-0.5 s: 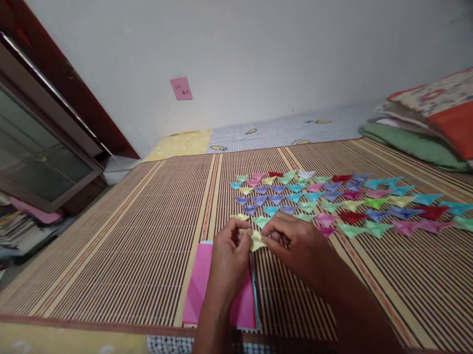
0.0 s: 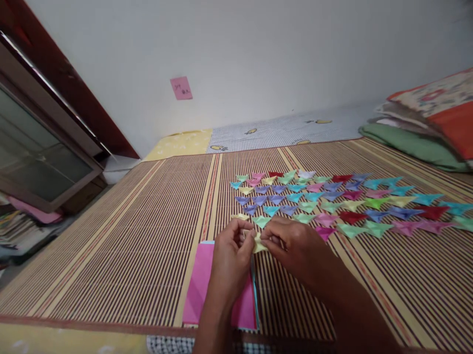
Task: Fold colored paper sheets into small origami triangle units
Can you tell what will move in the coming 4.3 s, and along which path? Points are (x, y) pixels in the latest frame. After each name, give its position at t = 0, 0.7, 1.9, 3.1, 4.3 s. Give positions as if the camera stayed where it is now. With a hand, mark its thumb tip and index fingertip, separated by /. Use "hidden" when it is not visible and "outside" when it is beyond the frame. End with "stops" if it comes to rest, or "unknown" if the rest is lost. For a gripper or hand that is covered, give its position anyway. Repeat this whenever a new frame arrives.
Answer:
pale yellow origami unit: (259, 243) (259, 244) (255, 238) (255, 233) (267, 223)
left hand: (255, 230)/(255, 233) (259, 232)/(258, 230) (249, 237)/(256, 245) (249, 232)/(257, 242) (239, 225)/(236, 212)
right hand: (266, 238)/(268, 248) (263, 239)/(268, 251) (260, 230)/(262, 244) (261, 230)/(268, 241) (281, 217)/(284, 225)

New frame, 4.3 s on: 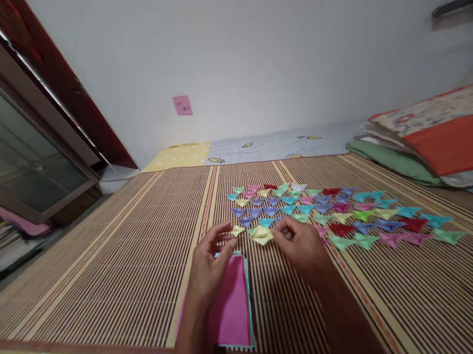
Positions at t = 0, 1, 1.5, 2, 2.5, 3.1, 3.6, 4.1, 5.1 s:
pale yellow origami unit: (261, 235) (393, 259) (459, 255) (448, 248) (443, 250) stops
pink paper sheet: (220, 299) (220, 299) (220, 299) (220, 299) (220, 299) (220, 299) (214, 293) (216, 289) (215, 285)
left hand: (234, 237)/(232, 224) (212, 228)/(212, 227) (216, 229)/(214, 228) (222, 231)/(219, 230) (218, 230)/(215, 229) (140, 237)/(139, 240) (135, 240)/(134, 241) (141, 236)/(143, 238) (147, 235)/(148, 236)
right hand: (274, 229)/(277, 237) (417, 263)/(420, 271) outside (452, 246)/(455, 238) outside (264, 279)/(261, 281) (197, 343)/(197, 307) (195, 349)/(204, 304) (211, 292)/(216, 304)

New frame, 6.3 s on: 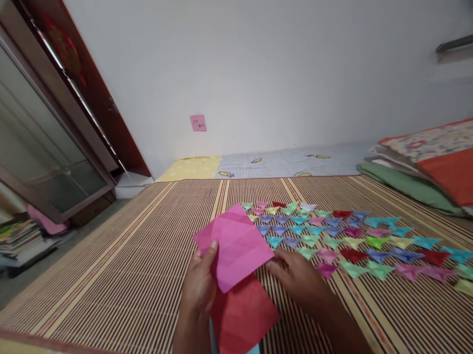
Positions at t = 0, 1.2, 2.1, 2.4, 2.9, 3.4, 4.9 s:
pink paper sheet: (234, 247) (242, 253) (255, 235) (246, 236) (257, 245) (254, 239) (247, 232)
left hand: (223, 242)/(219, 239) (231, 240)/(230, 241) (235, 243)/(231, 255) (237, 239)/(229, 235) (259, 249)/(253, 253) (251, 245)/(251, 254) (250, 245)/(247, 247)
right hand: (267, 260)/(270, 268) (274, 270)/(283, 284) (285, 241)/(287, 253) (274, 244)/(281, 255) (275, 237)/(276, 244) (280, 237)/(282, 244) (265, 247)/(268, 260)

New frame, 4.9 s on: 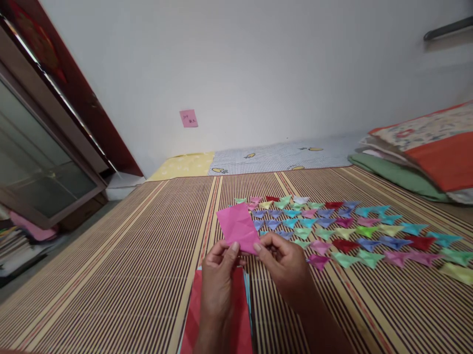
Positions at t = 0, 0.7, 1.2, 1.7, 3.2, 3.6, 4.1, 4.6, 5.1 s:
pink paper sheet: (239, 229) (238, 233) (240, 244) (254, 246) (260, 280) (230, 246) (229, 235) (230, 232) (227, 232)
left hand: (240, 242)/(238, 245) (237, 240)/(236, 253) (233, 240)/(229, 245) (248, 248)/(239, 237) (263, 278)/(263, 287) (229, 242)/(227, 254) (234, 242)/(239, 251) (237, 241)/(236, 239) (232, 240)/(228, 240)
right hand: (256, 244)/(259, 256) (258, 245)/(262, 259) (268, 237)/(264, 250) (259, 244)/(261, 254) (256, 250)/(258, 251) (270, 250)/(255, 237) (253, 244)/(253, 254) (254, 242)/(254, 237) (248, 251)/(249, 236)

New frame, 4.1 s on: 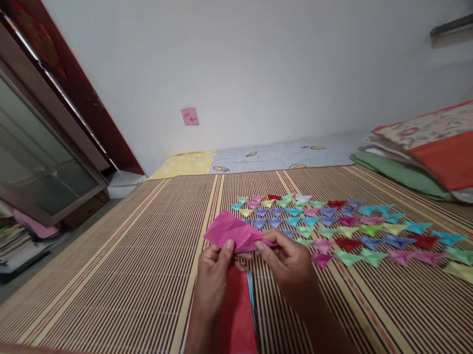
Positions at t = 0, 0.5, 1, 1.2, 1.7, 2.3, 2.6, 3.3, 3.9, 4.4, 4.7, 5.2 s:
pink paper sheet: (233, 233) (233, 230) (231, 229) (231, 229) (229, 227) (243, 229) (245, 233) (242, 236) (233, 237) (235, 238) (239, 237) (244, 238)
left hand: (237, 240)/(242, 248) (241, 239)/(240, 237) (236, 237)/(231, 238) (236, 237)/(230, 236) (229, 237)/(224, 241) (244, 239)/(241, 244) (249, 241)/(246, 245) (254, 244)/(251, 240) (245, 241)/(239, 243) (247, 242)/(243, 244) (253, 245)/(249, 251) (255, 246)/(249, 235)
right hand: (257, 242)/(257, 252) (257, 240)/(257, 235) (252, 249)/(252, 233) (249, 246)/(250, 243) (250, 243)/(250, 256) (259, 243)/(260, 243) (261, 240)/(262, 246) (256, 242)/(258, 250) (254, 245)/(252, 243) (255, 246)/(252, 245) (255, 246)/(254, 243) (258, 243)/(260, 250)

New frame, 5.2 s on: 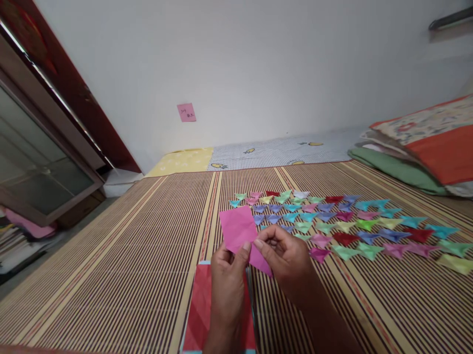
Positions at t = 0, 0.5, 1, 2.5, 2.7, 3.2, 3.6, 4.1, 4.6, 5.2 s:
pink paper sheet: (242, 235) (242, 237) (235, 237) (229, 239) (227, 239) (230, 240) (228, 240) (225, 240) (241, 232) (252, 244)
left hand: (253, 243)/(247, 231) (255, 243)/(253, 241) (252, 242)/(249, 239) (242, 246)/(234, 250) (240, 246)/(228, 253) (245, 247)/(234, 255) (242, 245)/(231, 254) (236, 244)/(227, 258) (240, 242)/(234, 246) (240, 246)/(246, 238)
right hand: (256, 239)/(258, 246) (256, 241)/(259, 250) (251, 241)/(252, 251) (249, 246)/(253, 248) (239, 255)/(243, 255) (240, 251)/(239, 255) (252, 246)/(258, 266) (261, 238)/(258, 244) (249, 240)/(250, 248) (265, 246)/(260, 248)

